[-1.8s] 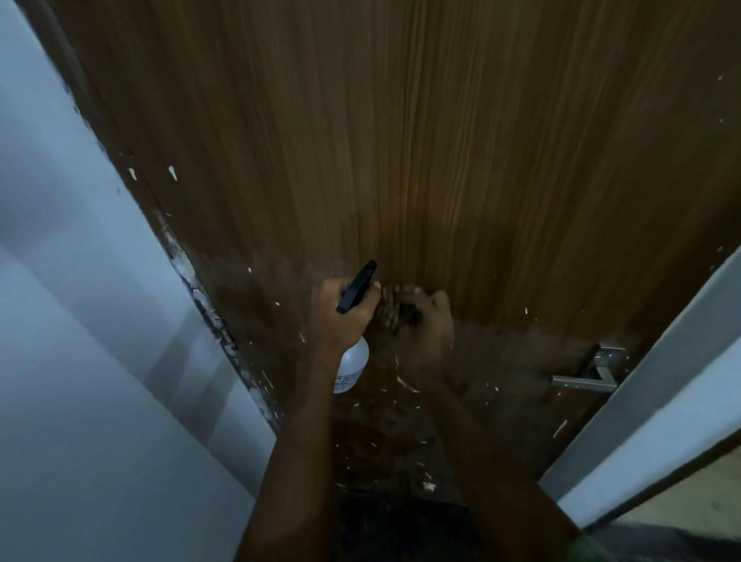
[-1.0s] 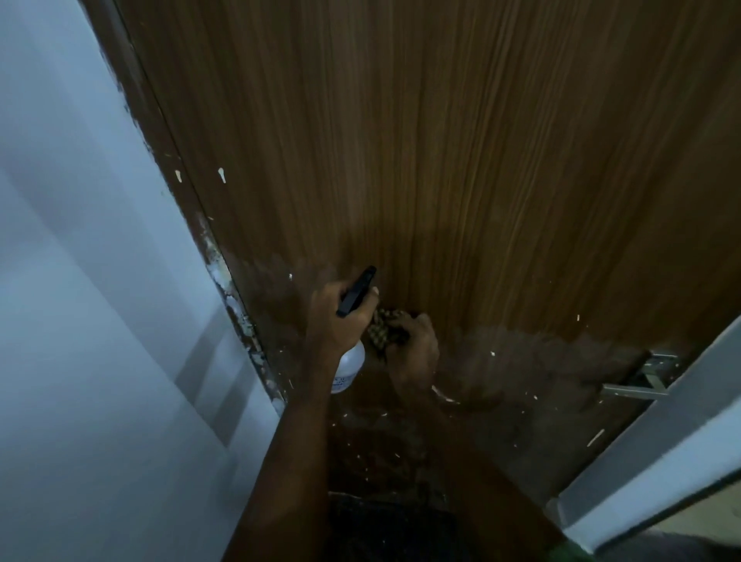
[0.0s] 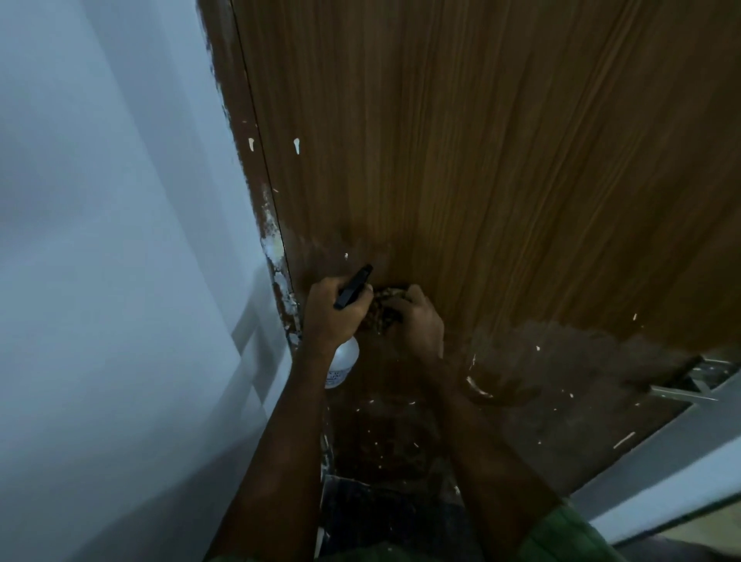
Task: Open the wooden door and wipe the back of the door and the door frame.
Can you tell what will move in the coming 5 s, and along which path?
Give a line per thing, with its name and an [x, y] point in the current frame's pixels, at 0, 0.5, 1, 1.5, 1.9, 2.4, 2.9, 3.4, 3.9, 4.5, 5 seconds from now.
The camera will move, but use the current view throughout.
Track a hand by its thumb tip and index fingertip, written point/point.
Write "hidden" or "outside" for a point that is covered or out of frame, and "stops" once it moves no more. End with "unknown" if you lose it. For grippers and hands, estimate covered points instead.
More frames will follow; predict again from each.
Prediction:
white spray bottle with black trigger: [345, 333] [326, 346] [316, 335] [300, 323] [289, 318] [280, 328] [286, 357] [301, 381] [288, 367] [298, 367] [330, 356]
checkered cleaning cloth: [387, 308] [367, 295] [346, 294] [319, 269] [308, 268] [283, 222] [298, 267] [317, 328] [314, 325] [342, 321] [371, 324]
left hand: [368, 284]/[360, 303] [346, 295]/[345, 310] [331, 288]/[332, 296] [310, 274]/[313, 286] [296, 264]/[300, 275] [281, 280]/[280, 298] [296, 307]/[296, 327] [308, 330]/[310, 341] [290, 318]/[296, 329] [301, 318]/[306, 333] [337, 308]/[340, 326]
right hand: [378, 323]/[386, 299] [361, 308]/[365, 283] [338, 318]/[333, 300] [313, 290]/[313, 272] [293, 288]/[294, 271] [280, 254]/[286, 217] [304, 283]/[306, 257] [320, 348]/[314, 332] [308, 346]/[303, 327] [337, 340]/[342, 311] [373, 342]/[376, 315]

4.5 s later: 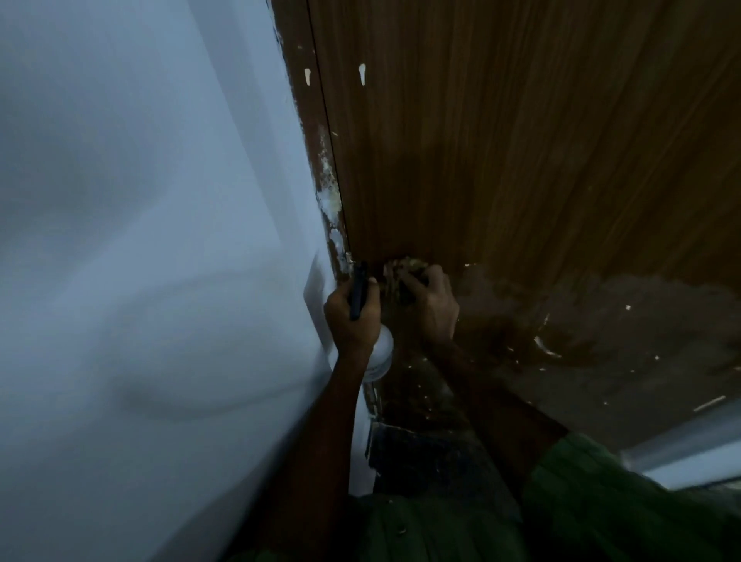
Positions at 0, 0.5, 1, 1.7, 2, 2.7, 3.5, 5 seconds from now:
white spray bottle with black trigger: [367, 328] [400, 316] [431, 318] [446, 321] [448, 316] [515, 327] [589, 333] [707, 345]
checkered cleaning cloth: [405, 279] [437, 281] [468, 282] [478, 304] [517, 268] [553, 328] [616, 308] [695, 339]
left hand: [367, 277]/[371, 293] [406, 266]/[408, 285] [443, 269]/[443, 290] [462, 274]/[462, 291] [462, 272]/[464, 288] [539, 281]/[532, 300] [606, 286]/[607, 305] outside/[734, 321]
right hand: [400, 299]/[406, 268] [440, 300]/[442, 271] [463, 301]/[468, 273] [481, 317]/[485, 291] [523, 287]/[523, 263] [556, 328]/[566, 313] [615, 318]/[615, 297] [684, 353]/[688, 329]

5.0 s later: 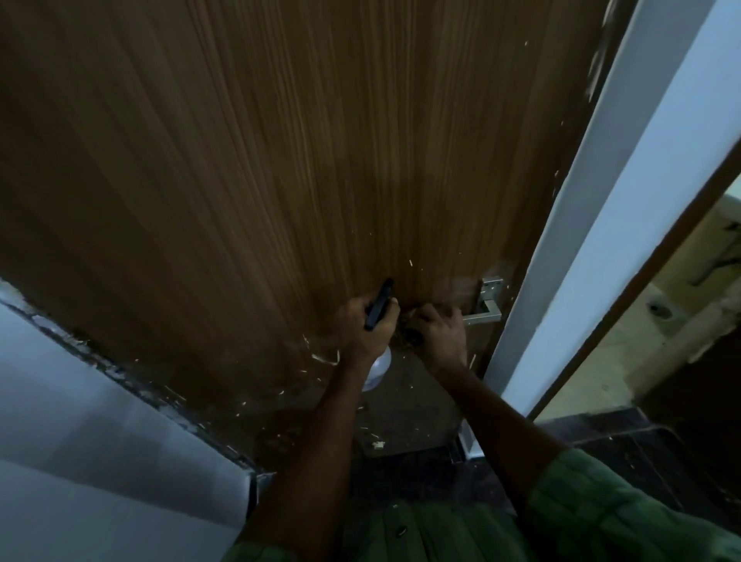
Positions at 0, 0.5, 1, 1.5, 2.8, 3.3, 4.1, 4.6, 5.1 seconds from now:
white spray bottle with black trigger: [375, 342] [396, 338] [417, 344] [417, 372] [443, 360] [452, 357] [462, 352] stops
checkered cleaning cloth: [412, 328] [428, 316] [462, 289] [509, 308] [504, 314] [494, 301] [500, 281] [512, 294] [508, 307]
left hand: [393, 297]/[390, 316] [414, 295]/[410, 313] [452, 315]/[444, 328] [467, 355]/[454, 359] [473, 326]/[471, 339] [486, 329]/[483, 336] [484, 314]/[488, 324] [492, 322]/[492, 334] [485, 319]/[485, 335]
right hand: [409, 341]/[405, 321] [425, 327]/[425, 311] [476, 303]/[470, 281] [512, 330]/[523, 308] [510, 325]/[516, 309] [489, 320]/[497, 296] [493, 293]/[492, 279] [521, 296]/[522, 281] [514, 317]/[517, 301]

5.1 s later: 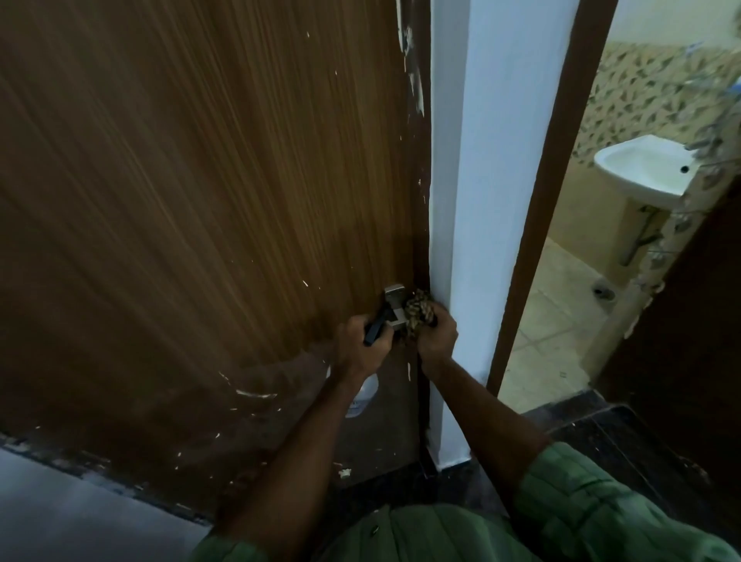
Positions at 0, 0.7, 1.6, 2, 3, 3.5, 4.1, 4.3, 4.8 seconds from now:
white spray bottle with black trigger: [365, 364] [348, 367] [333, 366] [332, 354] [321, 373] [329, 363] [326, 358] stops
checkered cleaning cloth: [417, 312] [412, 329] [386, 311] [385, 314] [371, 396] [374, 355] [375, 353] [385, 347] [402, 342]
left hand: [387, 326]/[383, 343] [368, 328]/[360, 345] [350, 328]/[347, 345] [339, 313]/[338, 333] [334, 332]/[330, 351] [345, 322]/[341, 340] [346, 317]/[344, 334] stops
right hand: [422, 320]/[425, 304] [414, 337]/[410, 332] [377, 331]/[375, 316] [368, 330]/[372, 325] [382, 380]/[374, 377] [411, 334]/[372, 335] [417, 337]/[375, 338] [435, 336]/[392, 335] [390, 346]/[400, 333]

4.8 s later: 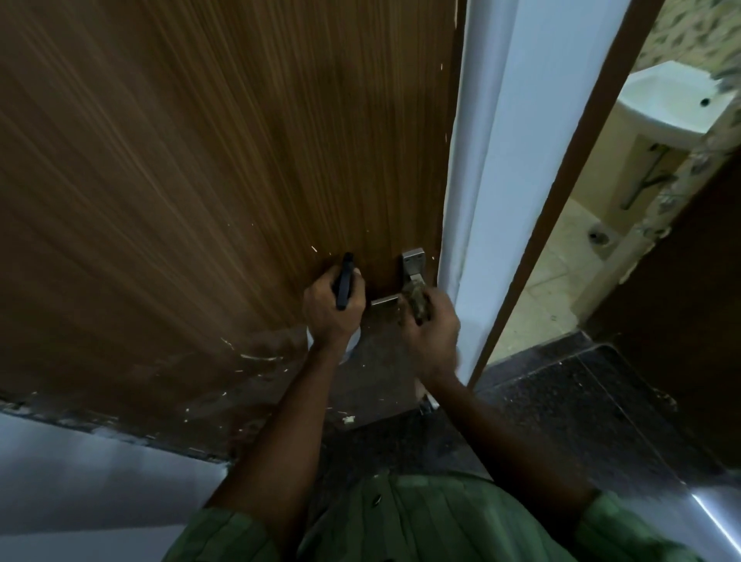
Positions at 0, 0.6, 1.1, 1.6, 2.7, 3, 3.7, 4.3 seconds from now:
white spray bottle with black trigger: [338, 315] [342, 306] [343, 308] [342, 309] [332, 339] [319, 356] [337, 357] [360, 377]
checkered cleaning cloth: [417, 300] [394, 278] [408, 287] [411, 289] [397, 295] [377, 302] [355, 304] [406, 315]
left hand: [355, 271]/[356, 289] [355, 263]/[356, 274] [356, 264]/[359, 278] [356, 265]/[356, 281] [359, 303]/[356, 318] [348, 321]/[345, 332] [353, 321]/[354, 325] [380, 340]/[372, 361]
right hand: [405, 304]/[414, 291] [386, 284]/[385, 262] [406, 310]/[399, 282] [404, 310]/[404, 281] [393, 302]/[410, 297] [377, 308]/[397, 301] [366, 313]/[359, 299] [413, 307]/[405, 298]

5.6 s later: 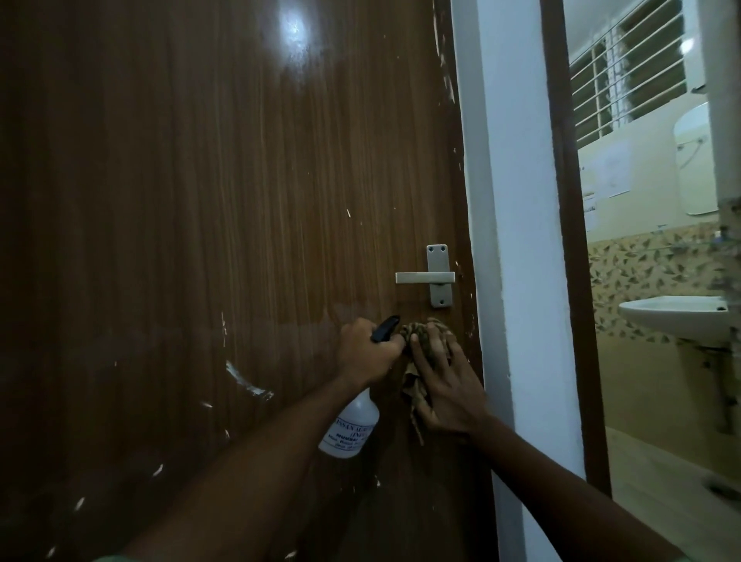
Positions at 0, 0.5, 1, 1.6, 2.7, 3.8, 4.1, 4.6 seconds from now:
white spray bottle with black trigger: [359, 394] [358, 388] [360, 392] [315, 391] [248, 421] [184, 440] [163, 474] [135, 472]
checkered cleaning cloth: [421, 362] [422, 361] [418, 371] [376, 338] [324, 400] [283, 309] [253, 380] [240, 340]
left hand: [397, 337]/[390, 354] [394, 333]/[390, 347] [393, 336]/[388, 350] [348, 331]/[345, 346] [299, 358]/[291, 374] [233, 373]/[218, 394] [218, 396]/[201, 421] [198, 393]/[178, 418]
right hand: [411, 389]/[420, 335] [417, 371]/[414, 343] [421, 374]/[413, 346] [370, 349]/[371, 316] [322, 406]/[295, 373] [291, 316]/[285, 284] [263, 364]/[230, 343] [254, 336]/[234, 307]

